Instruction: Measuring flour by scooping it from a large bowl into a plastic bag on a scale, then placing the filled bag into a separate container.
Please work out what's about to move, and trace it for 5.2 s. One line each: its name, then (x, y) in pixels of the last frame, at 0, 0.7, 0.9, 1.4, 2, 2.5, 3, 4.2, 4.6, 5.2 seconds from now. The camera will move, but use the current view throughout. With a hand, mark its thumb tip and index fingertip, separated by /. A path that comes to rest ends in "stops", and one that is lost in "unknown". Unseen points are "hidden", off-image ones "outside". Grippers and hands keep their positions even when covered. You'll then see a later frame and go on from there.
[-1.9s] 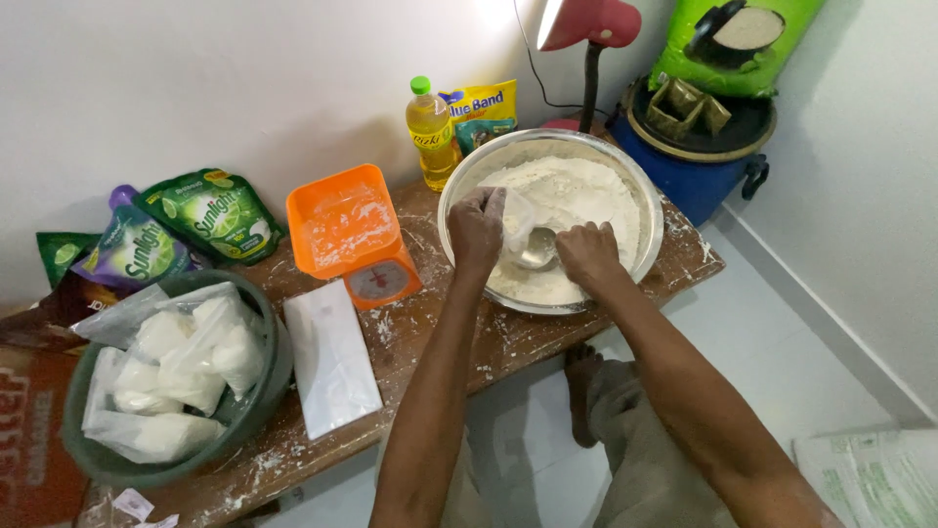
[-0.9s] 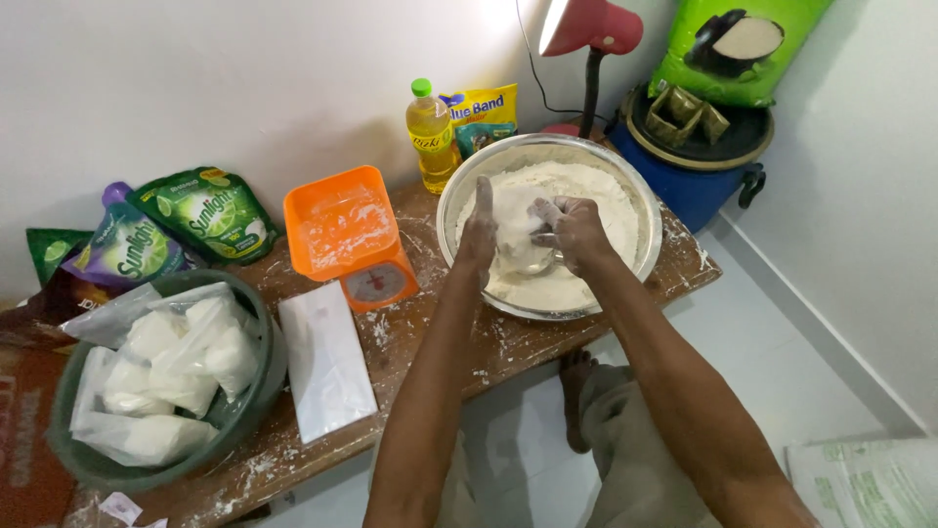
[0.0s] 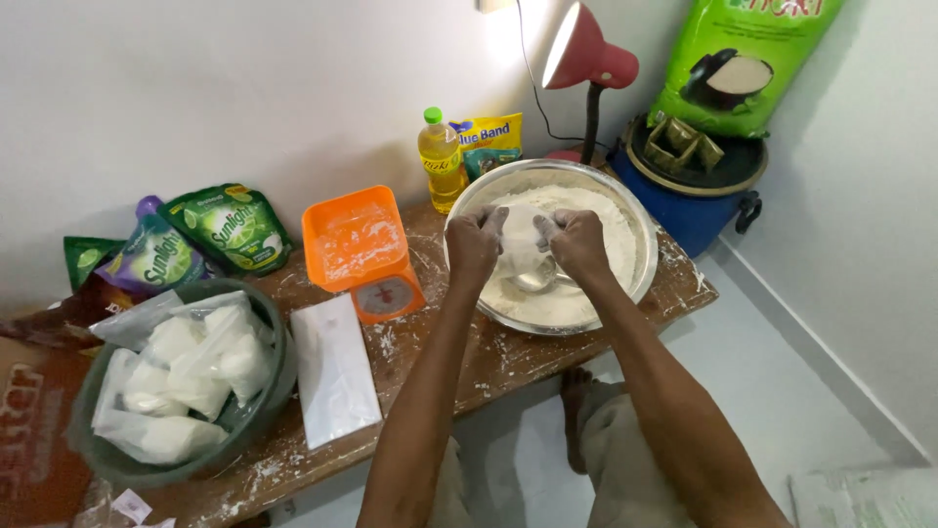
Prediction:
clear plastic bag of flour: (522, 242) (460, 204) (417, 189) (340, 210) (352, 220) (340, 222) (344, 218) (351, 219) (350, 222) (341, 211)
left hand: (506, 209)/(509, 220) (429, 160)/(434, 175) (373, 144)/(380, 159) (288, 167)/(300, 180) (313, 186)/(318, 195) (279, 177)/(298, 204) (231, 216)/(272, 237) (322, 179)/(304, 187) (319, 191)/(322, 198) (293, 176)/(303, 179)
right hand: (536, 217)/(538, 233) (474, 171)/(477, 193) (429, 155)/(434, 177) (347, 174)/(350, 187) (365, 197)/(367, 204) (343, 195)/(364, 217) (385, 202)/(400, 201) (357, 187)/(380, 203) (358, 201)/(363, 217) (351, 186)/(350, 203)

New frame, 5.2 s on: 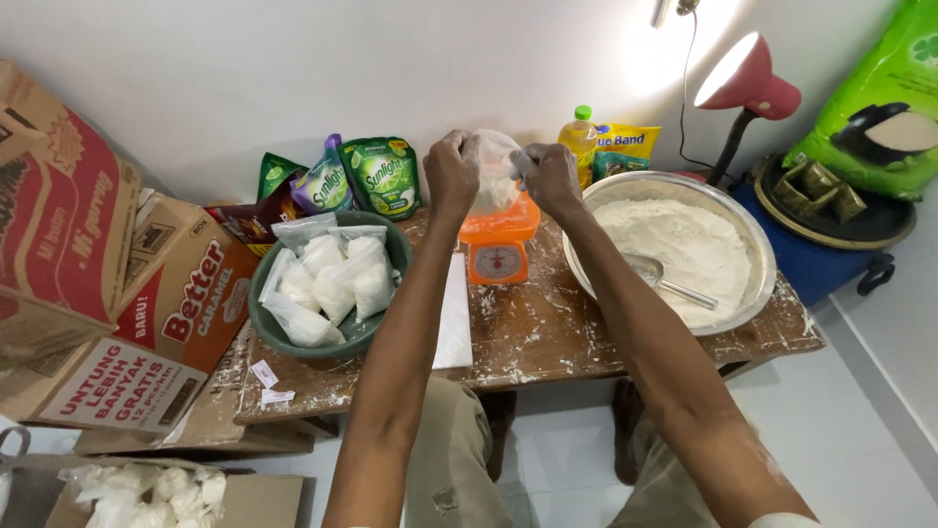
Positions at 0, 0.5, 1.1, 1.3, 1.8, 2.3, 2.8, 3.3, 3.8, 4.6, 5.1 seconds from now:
clear plastic bag of flour: (495, 176) (542, 172) (618, 226) (630, 246) (626, 263) (621, 251) (618, 254) (625, 256) (620, 259) (624, 257) (630, 264)
metal scoop: (652, 273) (652, 273) (652, 273) (652, 273) (652, 273) (645, 279) (648, 272) (667, 267) (658, 262) (676, 256) (720, 258)
left hand: (474, 137)/(477, 142) (523, 122)/(529, 132) (616, 185)/(600, 192) (636, 215)/(612, 213) (637, 224)/(630, 237) (622, 212)/(620, 225) (619, 216)/(616, 230) (626, 220)/(623, 235) (623, 223)/(620, 236) (628, 222)/(624, 237) (637, 229)/(635, 238)
right hand: (513, 157)/(508, 171) (574, 138)/(566, 147) (641, 187)/(635, 203) (648, 216)/(642, 229) (646, 239)/(643, 249) (667, 291)/(665, 290) (668, 288)/(668, 295) (690, 285)/(692, 289) (681, 281)/(680, 286) (702, 286)/(701, 287) (748, 290)/(753, 296)

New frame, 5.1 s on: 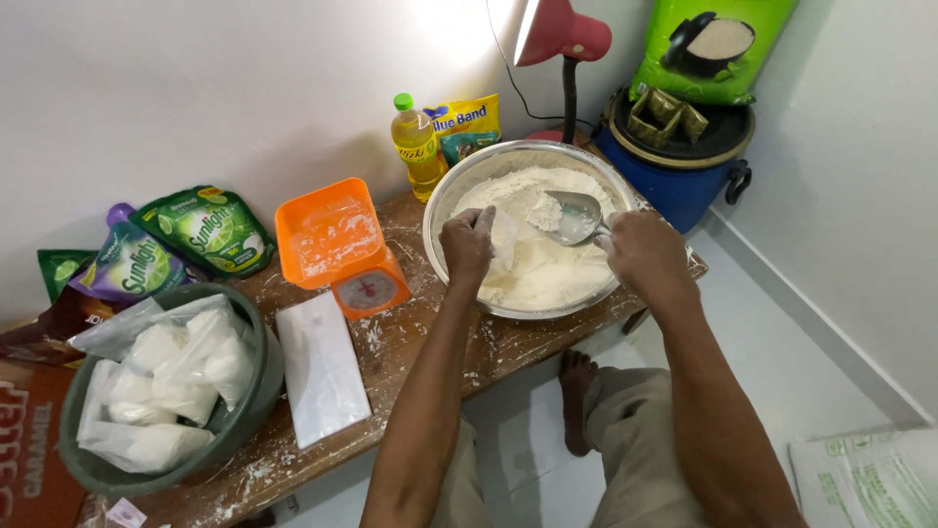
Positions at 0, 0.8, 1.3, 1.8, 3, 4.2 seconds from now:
clear plastic bag of flour: (501, 245) (505, 243) (509, 242) (503, 244) (513, 229) (501, 223)
metal scoop: (573, 219) (510, 233) (522, 227) (558, 240) (523, 261) (523, 261)
left hand: (493, 208)/(495, 217) (500, 217)/(502, 221) (494, 218)/(497, 220) (490, 211)/(493, 216) (507, 182)/(508, 185) (504, 175)/(502, 178)
right hand: (608, 243)/(617, 246) (551, 228)/(558, 246) (578, 225)/(577, 251) (602, 228)/(599, 248) (537, 232)/(531, 229) (523, 187)/(522, 200)

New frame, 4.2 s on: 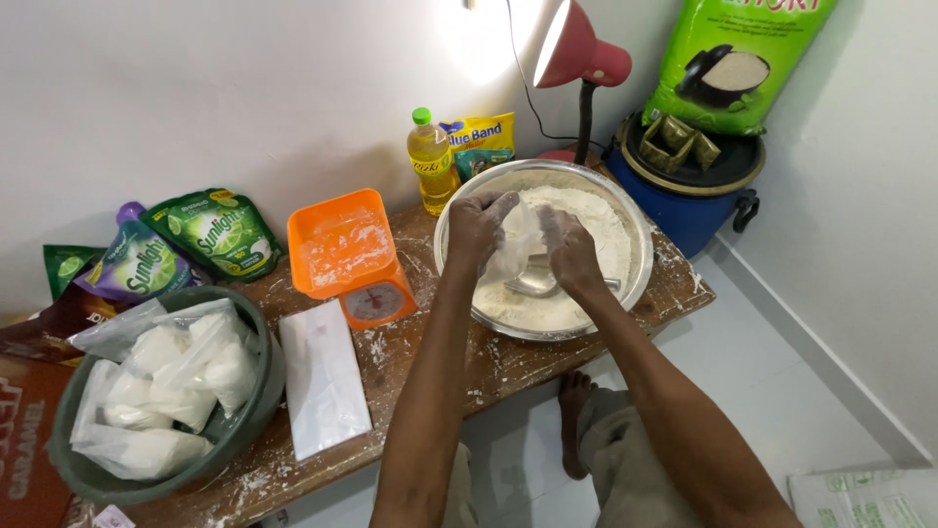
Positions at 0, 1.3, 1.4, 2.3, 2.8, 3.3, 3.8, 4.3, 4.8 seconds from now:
clear plastic bag of flour: (514, 242) (486, 229) (479, 226) (324, 206) (316, 226) (330, 226) (322, 228) stops
left hand: (522, 196)/(519, 198) (464, 185)/(466, 197) (453, 178)/(457, 192) (274, 143)/(288, 156) (286, 186)/(297, 200) (311, 187)/(312, 202) (248, 181)/(288, 206) (222, 212)/(260, 230) (207, 234)/(246, 249)
right hand: (539, 208)/(535, 220) (501, 193)/(502, 214) (493, 185)/(498, 207) (348, 140)/(348, 155) (341, 187)/(339, 195) (335, 193)/(350, 200) (335, 179)/(359, 199) (369, 169)/(390, 198) (390, 177)/(408, 209)

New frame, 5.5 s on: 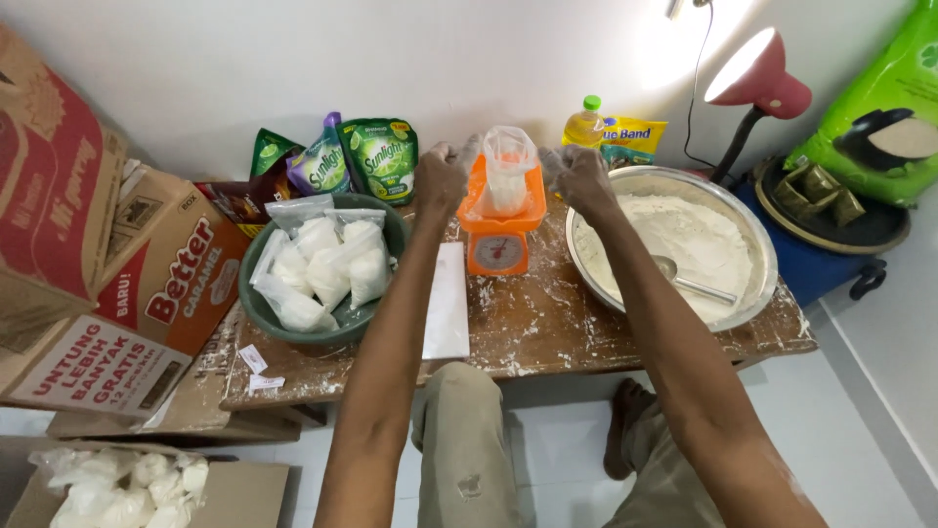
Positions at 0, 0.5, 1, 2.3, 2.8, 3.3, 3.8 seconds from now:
clear plastic bag of flour: (507, 172) (506, 172) (505, 169) (639, 195) (647, 240) (637, 245) (634, 245)
left hand: (478, 141)/(466, 157) (497, 155)/(490, 160) (490, 134)/(490, 144) (616, 155)/(608, 166) (648, 205)/(642, 208) (635, 213)/(629, 224) (628, 210)/(625, 231)
right hand: (539, 153)/(545, 162) (521, 156)/(525, 166) (522, 154)/(517, 167) (654, 165)/(646, 176) (655, 216)/(650, 230) (647, 229)/(647, 239) (686, 281)/(676, 284)

